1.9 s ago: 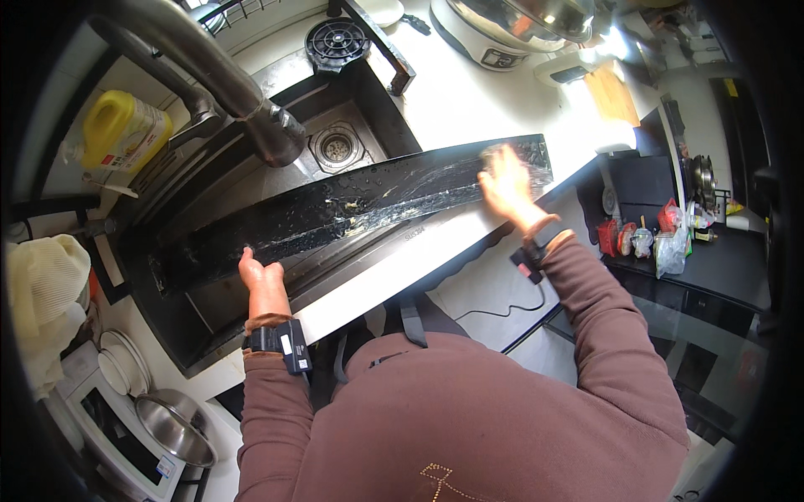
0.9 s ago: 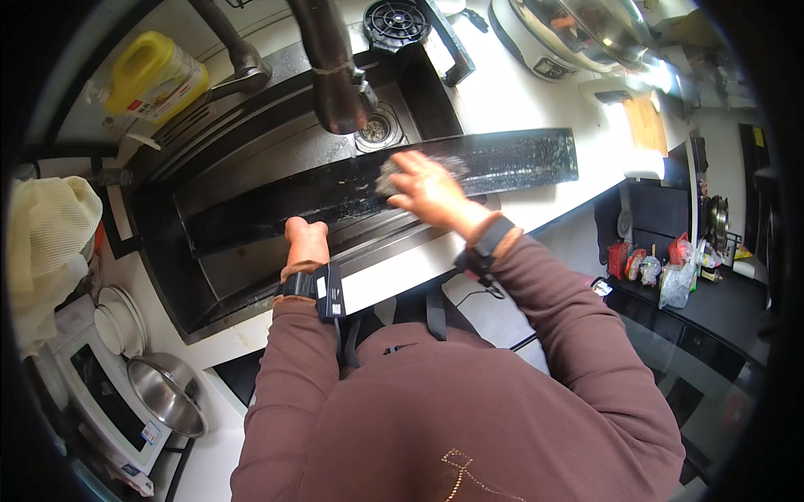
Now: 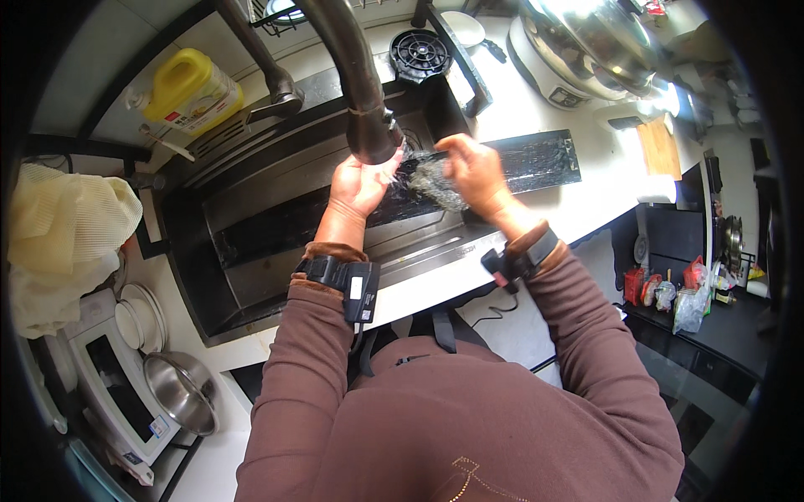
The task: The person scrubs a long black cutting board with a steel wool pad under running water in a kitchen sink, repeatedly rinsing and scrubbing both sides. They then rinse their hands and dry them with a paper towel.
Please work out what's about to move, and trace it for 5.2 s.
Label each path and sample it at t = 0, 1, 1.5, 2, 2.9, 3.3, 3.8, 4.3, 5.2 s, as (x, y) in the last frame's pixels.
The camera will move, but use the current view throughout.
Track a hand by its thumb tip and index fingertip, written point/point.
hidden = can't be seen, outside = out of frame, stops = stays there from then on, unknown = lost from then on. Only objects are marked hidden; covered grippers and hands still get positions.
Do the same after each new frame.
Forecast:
left hand: (357, 138)/(385, 130) (235, 160)/(224, 145) (157, 140)/(138, 113) (124, 125)/(133, 84) (167, 176)/(188, 158) (298, 194)/(336, 193) (355, 196)/(390, 185) (384, 202)/(428, 202) (384, 192)/(417, 190)
right hand: (450, 151)/(439, 149) (362, 201)/(351, 188) (257, 139)/(248, 145) (180, 97)/(165, 117) (210, 189)/(204, 184) (301, 237)/(298, 213) (376, 198)/(374, 209) (374, 201)/(361, 196) (396, 186)/(371, 191)

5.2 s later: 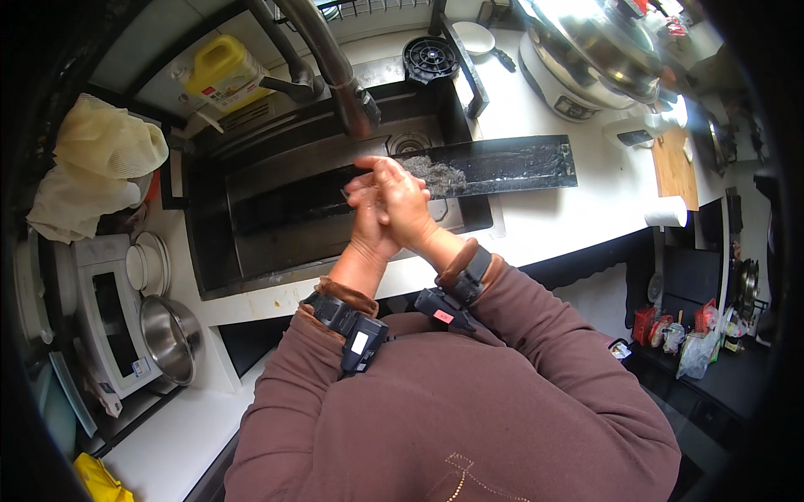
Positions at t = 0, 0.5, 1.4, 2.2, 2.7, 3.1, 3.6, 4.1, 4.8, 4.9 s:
long black board: (408, 173) (408, 173) (408, 173) (408, 173) (408, 173) (408, 173) (408, 173) (408, 173) (406, 187) (409, 190)
steel wool pad: (433, 177) (433, 177) (433, 177) (433, 177) (433, 177) (433, 177) (433, 177) (433, 177) (465, 167) (480, 161)
left hand: (374, 172)/(406, 175) (393, 177)/(403, 178) (388, 178)/(416, 180) (409, 165)/(402, 143) (407, 200)/(402, 165) (421, 187)/(415, 160) (385, 171)/(430, 176) (396, 190)/(418, 195) (484, 191)/(469, 158) (497, 189)/(491, 157)
right hand: (380, 163)/(360, 168) (383, 197)/(379, 178) (368, 187)/(376, 178) (395, 170)/(383, 175) (376, 196)/(382, 184) (419, 158)/(402, 177) (395, 166)/(380, 164) (401, 216)/(404, 201) (499, 191)/(498, 165) (510, 188)/(508, 161)

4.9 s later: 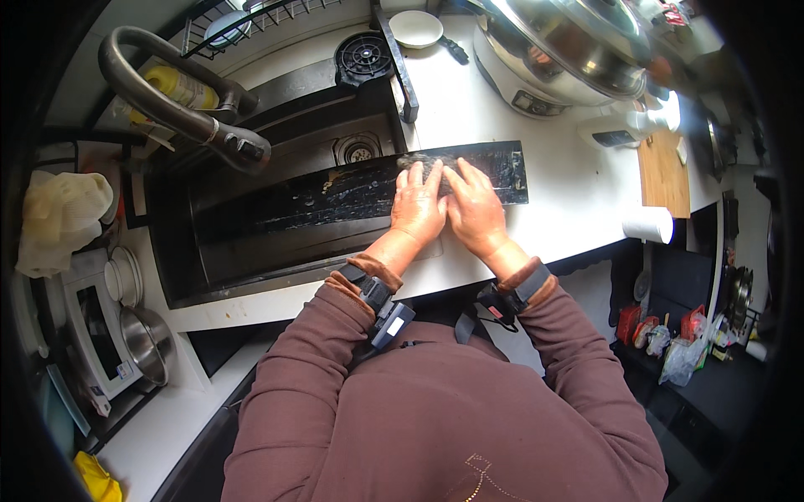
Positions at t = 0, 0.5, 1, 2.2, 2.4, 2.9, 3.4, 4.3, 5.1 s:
steel wool pad: (425, 167) (294, 193) (321, 195) (337, 212) (319, 222) (295, 228) (174, 216) (215, 171) (236, 176)
left hand: (441, 198)/(435, 163) (305, 201)/(293, 188) (335, 199)/(332, 182) (323, 203)/(347, 188) (304, 211)/(332, 195) (309, 221)/(318, 204) (216, 199)/(226, 183) (237, 163)/(265, 152) (305, 178)/(316, 171)
right hand: (452, 200)/(448, 170) (475, 206)/(473, 186) (470, 203)/(458, 186) (372, 200)/(371, 177) (364, 202)/(361, 192) (347, 191)/(341, 195) (322, 145)/(327, 139) (188, 152)/(199, 112) (298, 176)/(305, 153)

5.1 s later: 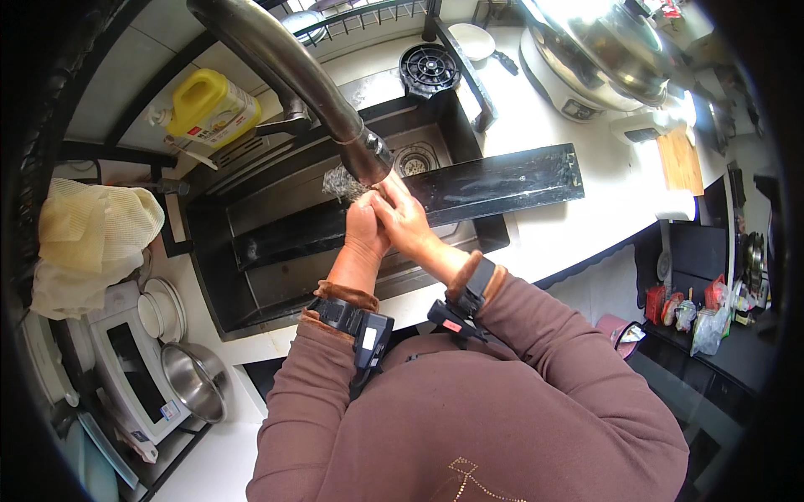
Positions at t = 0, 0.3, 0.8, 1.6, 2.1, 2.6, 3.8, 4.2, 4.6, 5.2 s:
steel wool pad: (347, 184) (351, 184) (362, 195) (377, 201) (353, 200) (363, 202) (380, 200) (321, 212) (204, 179) (184, 151)
left hand: (383, 190)/(393, 182) (367, 177)/(395, 165) (373, 182)/(391, 170) (351, 192)/(373, 178) (351, 186)/(374, 181) (347, 189)/(369, 176) (358, 186)/(380, 173) (324, 210)/(322, 194) (198, 181)/(206, 167) (164, 142)/(177, 129)
right hand: (379, 187)/(380, 164) (370, 192)/(364, 172) (382, 178)/(380, 156) (405, 165)/(386, 163) (365, 205)/(366, 181) (378, 183)/(366, 182) (371, 181)/(375, 173) (362, 210)/(365, 187) (266, 184)/(252, 154) (163, 123)/(157, 118)

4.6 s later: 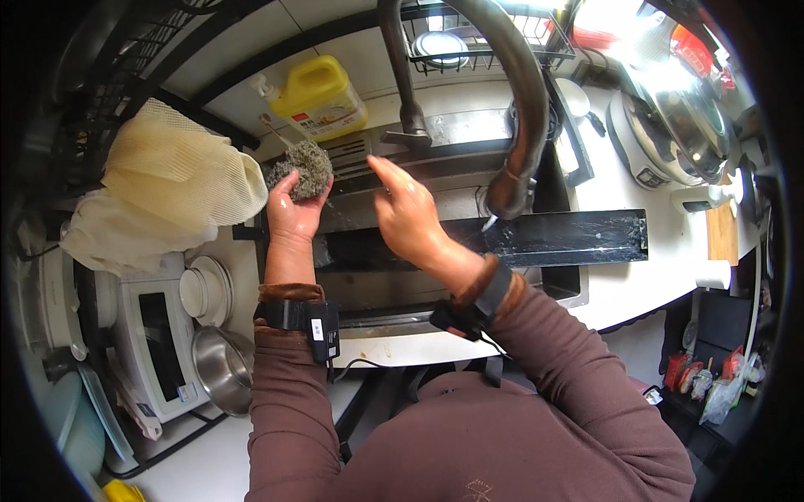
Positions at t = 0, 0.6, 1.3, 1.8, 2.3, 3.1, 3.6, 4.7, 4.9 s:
long black board: (467, 240) (467, 240) (467, 240) (467, 240) (467, 240) (485, 241) (488, 241) (485, 243) (492, 239)
steel wool pad: (300, 169) (280, 134) (282, 135) (319, 203) (412, 254) (549, 229) (585, 238) (638, 229) (633, 252)
left hand: (295, 170)/(304, 157) (262, 119)/(276, 111) (269, 121)/(282, 114) (299, 200)/(319, 188) (395, 247)/(411, 238) (503, 282)/(507, 245) (500, 276)/(504, 238) (495, 269)/(492, 240) (496, 265)/(492, 234)
right hand: (382, 192)/(374, 158) (265, 99)/(257, 92) (270, 104)/(262, 98) (382, 145)/(377, 153) (444, 238)/(421, 236) (558, 245)/(556, 236) (585, 254)/(585, 243) (632, 242)/(629, 231) (623, 265)/(623, 258)

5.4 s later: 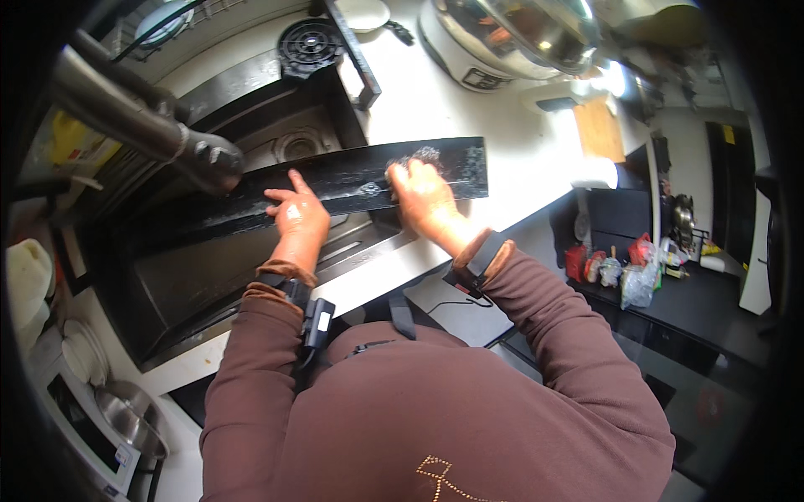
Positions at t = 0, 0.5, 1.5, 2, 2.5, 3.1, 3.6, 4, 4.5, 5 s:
long black board: (312, 188) (297, 199) (310, 210) (308, 208) (311, 206) (315, 207) (315, 214) stops
steel wool pad: (416, 167) (351, 176) (414, 175) (341, 199) (432, 161) (438, 153) (443, 170) (450, 178) (398, 203) (466, 158)
left hand: (307, 212)/(290, 175) (310, 218)/(294, 185) (303, 230)/(283, 200) (305, 232)/(281, 202) (300, 229)/(276, 200) (293, 245)/(278, 210) (297, 247)/(274, 216) (296, 246)/(271, 215) stops
right hand: (414, 182)/(410, 174) (364, 197)/(355, 181) (419, 187)/(416, 176) (360, 212)/(352, 196) (422, 178)/(428, 152) (438, 168)/(450, 142) (422, 184)/(430, 171) (432, 197)/(437, 188) (405, 219)/(400, 200) (471, 181)/(458, 161)

